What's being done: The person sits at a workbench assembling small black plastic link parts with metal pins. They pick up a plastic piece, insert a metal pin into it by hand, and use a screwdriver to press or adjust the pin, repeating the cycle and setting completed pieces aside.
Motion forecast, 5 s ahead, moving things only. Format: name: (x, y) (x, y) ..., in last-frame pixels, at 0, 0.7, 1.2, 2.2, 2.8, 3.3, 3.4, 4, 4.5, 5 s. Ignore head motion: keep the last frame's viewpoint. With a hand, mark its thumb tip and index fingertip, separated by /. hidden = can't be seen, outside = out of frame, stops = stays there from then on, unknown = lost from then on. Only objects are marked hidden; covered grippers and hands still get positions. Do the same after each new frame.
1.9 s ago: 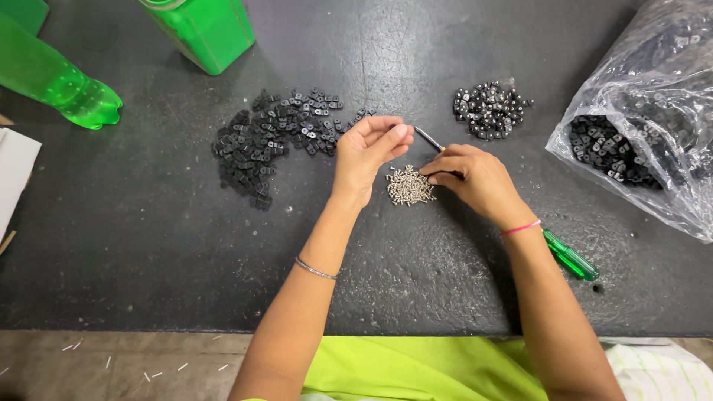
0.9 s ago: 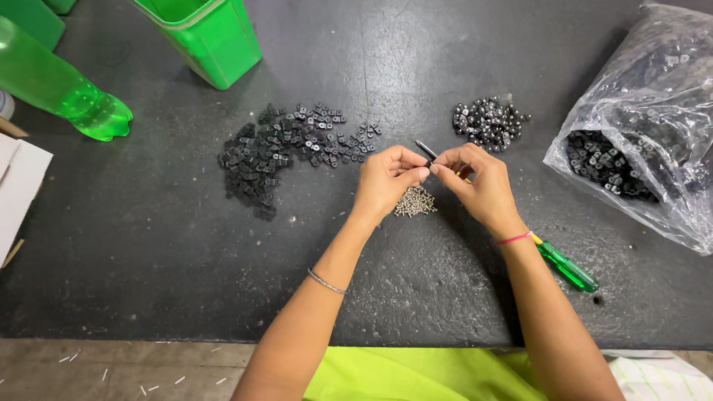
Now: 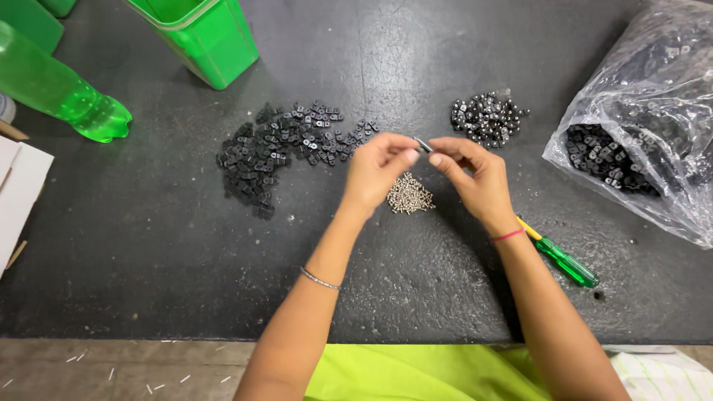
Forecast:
small black plastic link: hidden hidden hidden (423, 154) (412, 146) (420, 149) (420, 149) (431, 159) (437, 162) (437, 159)
left hand: (414, 156)/(413, 146) (355, 130)/(356, 121) (357, 138)/(351, 131) (418, 157)/(417, 151) (406, 150)/(406, 143) (414, 154)/(415, 144) (416, 155)/(416, 145) (427, 163)/(427, 156) (433, 167)/(432, 161) (434, 166)/(433, 156)
right hand: (435, 159)/(435, 147) (493, 128)/(501, 111) (449, 156)/(446, 144) (450, 168)/(441, 159) (441, 182)/(439, 172) (443, 175)/(443, 169) (443, 169)/(442, 162) (438, 160)/(447, 156) (444, 161)/(447, 156) (444, 158)/(447, 155)

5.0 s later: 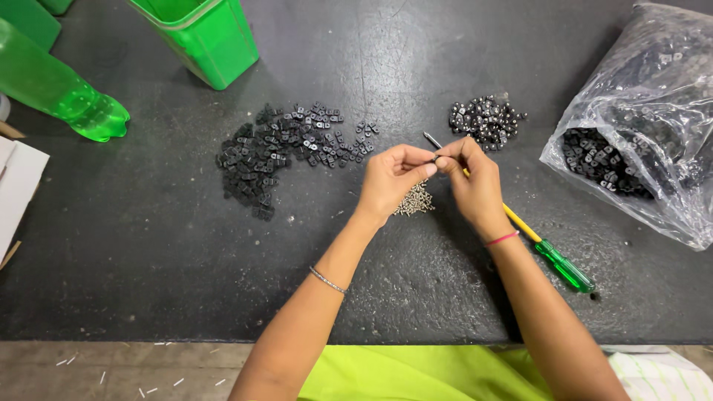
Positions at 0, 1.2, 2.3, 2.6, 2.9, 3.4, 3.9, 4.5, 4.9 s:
small black plastic link: (435, 160) (391, 133) (399, 138) (407, 145) (425, 155) (424, 158) (424, 154) (428, 157) (428, 161)
left hand: (432, 168)/(431, 158) (392, 138)/(399, 132) (397, 143)/(404, 135) (403, 150)/(407, 144) (416, 158)/(418, 156) (415, 158)/(420, 157) (415, 157)/(419, 156) (420, 161)/(422, 159) (424, 166)/(422, 161)
right hand: (441, 159)/(444, 157) (431, 176)/(430, 165) (428, 182)/(429, 175) (431, 169)/(433, 163) (442, 158)/(438, 151) (441, 156)/(443, 152) (438, 161)/(439, 151) stops

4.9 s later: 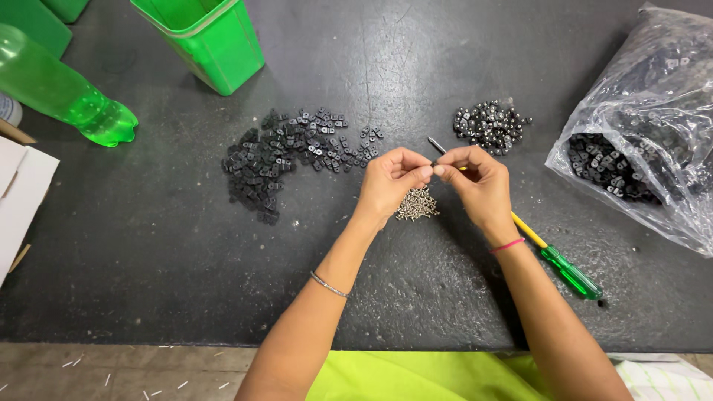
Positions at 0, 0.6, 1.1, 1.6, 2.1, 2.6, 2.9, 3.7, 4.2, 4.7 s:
yellow screwdriver with green handle: (514, 217) (514, 217) (514, 217) (511, 216) (503, 202) (506, 190) (506, 192) (507, 194) (507, 188) (508, 188)
small black plastic link: (433, 165) (437, 173) (438, 165) (398, 136) (390, 140) (393, 143) (395, 144) (397, 146) stops
left hand: (429, 170)/(427, 165) (431, 177)/(429, 175) (432, 176)/(435, 156) (394, 141)/(398, 132) (388, 145)/(393, 135) (390, 146)/(395, 138) (392, 148)/(396, 140) (392, 148)/(398, 142) (396, 152)/(399, 144) (399, 153)/(400, 144)
right hand: (438, 169)/(443, 160) (442, 175)/(441, 167) (447, 165)/(445, 160) (458, 165)/(462, 158) (446, 160)/(449, 152) (440, 167)/(443, 157) (441, 170)/(444, 160) (441, 171)/(447, 163) (445, 171)/(446, 162) (447, 168)/(453, 163)

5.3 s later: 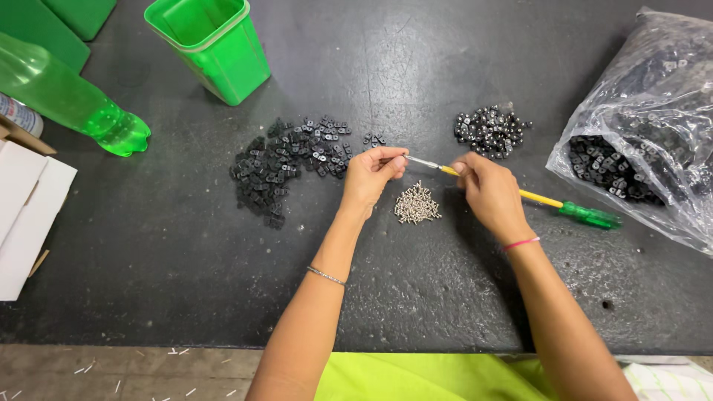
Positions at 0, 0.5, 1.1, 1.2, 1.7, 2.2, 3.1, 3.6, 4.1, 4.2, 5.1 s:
yellow screwdriver with green handle: (514, 190) (513, 190) (514, 186) (515, 188) (509, 222) (509, 222) (521, 215) stops
small black plastic link: (403, 156) (403, 155) (405, 157) (406, 157) (429, 172) hidden hidden hidden hidden hidden hidden
small black plastic link: hidden hidden hidden hidden hidden hidden (383, 156) (392, 158) (410, 153) (419, 156) (433, 169)
left hand: (402, 160)/(405, 151) (403, 160)/(404, 152) (403, 161)/(406, 153) (404, 160)/(407, 152) (421, 170)/(422, 155) (374, 142)/(373, 133) (390, 161)/(387, 149) (399, 162)/(393, 155) (408, 154)/(403, 153) (413, 156)/(410, 154) (428, 172)/(427, 165)
right hand: (454, 169)/(459, 167) (448, 177)/(463, 166) (457, 170)/(462, 168) (462, 165)/(464, 167) (437, 177)/(436, 163) (500, 144)/(503, 128) (475, 177)/(473, 164) (431, 186)/(418, 174) (430, 180)/(430, 175) (432, 176)/(436, 168) (440, 171)/(446, 164)

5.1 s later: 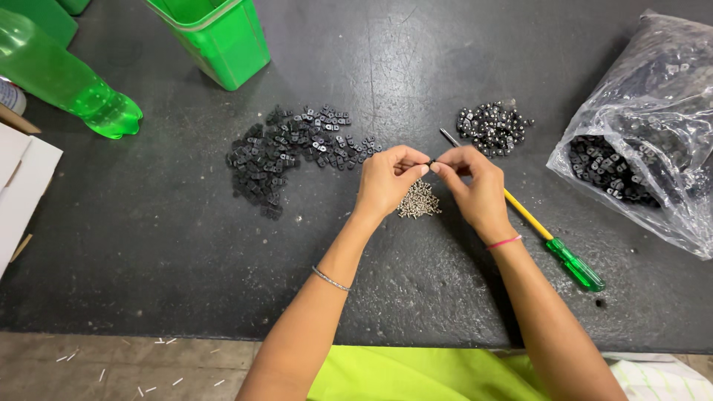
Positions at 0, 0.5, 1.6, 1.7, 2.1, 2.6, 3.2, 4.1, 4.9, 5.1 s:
yellow screwdriver with green handle: (520, 208) (520, 208) (520, 208) (520, 208) (520, 208) (520, 208) (520, 208) (518, 211) (500, 194) (500, 193)
small black plastic link: (430, 164) (434, 163) (401, 139) (401, 140) (397, 143) (428, 159) (432, 167) (416, 142) (392, 141) (392, 141)
left hand: (424, 166)/(424, 159) (430, 167)/(431, 159) (400, 145)/(406, 140) (399, 144)/(405, 141) (400, 146)/(402, 144) (420, 162)/(423, 158) (425, 169)/(426, 165) (413, 147)/(413, 137) (389, 142)/(395, 135) (391, 142)/(396, 135)
right hand: (437, 166)/(443, 160) (441, 165)/(441, 160) (431, 184)/(430, 179) (434, 181)/(433, 174) (436, 175)/(438, 169) (436, 166)/(441, 161) (438, 168)/(442, 162) (469, 158)/(475, 152) (439, 169)/(443, 158) (439, 169)/(443, 159)

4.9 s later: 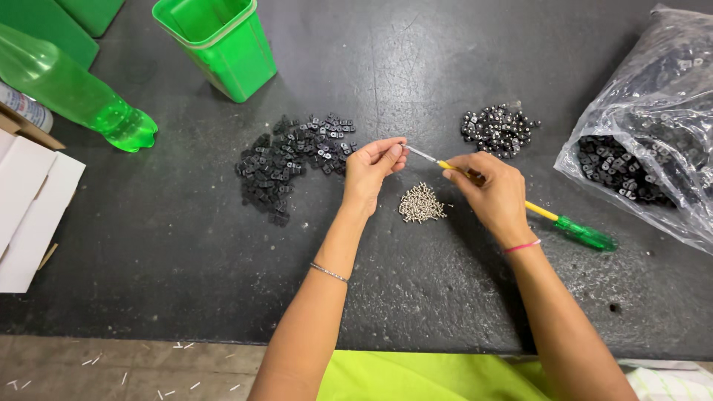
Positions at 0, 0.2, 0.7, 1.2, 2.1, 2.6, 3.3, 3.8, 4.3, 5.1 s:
yellow screwdriver with green handle: (510, 197) (510, 196) (515, 197) (512, 196) (513, 198) (512, 194) (534, 197) stops
left hand: (398, 148)/(404, 140) (399, 147)/(405, 140) (409, 158)/(408, 148) (396, 148)/(402, 141) (400, 150)/(406, 144) (403, 156)/(406, 149) (407, 159)/(409, 142) (408, 155)/(397, 128) (352, 135)/(350, 129) (387, 156)/(382, 149)
right hand: (448, 173)/(452, 162) (448, 173)/(452, 164) (450, 174)/(454, 166) (450, 174)/(456, 165) (449, 177)/(454, 169) (452, 173)/(452, 169) (465, 168)/(471, 158) (504, 144)/(508, 132) (461, 206)/(456, 194) (457, 207)/(453, 202)

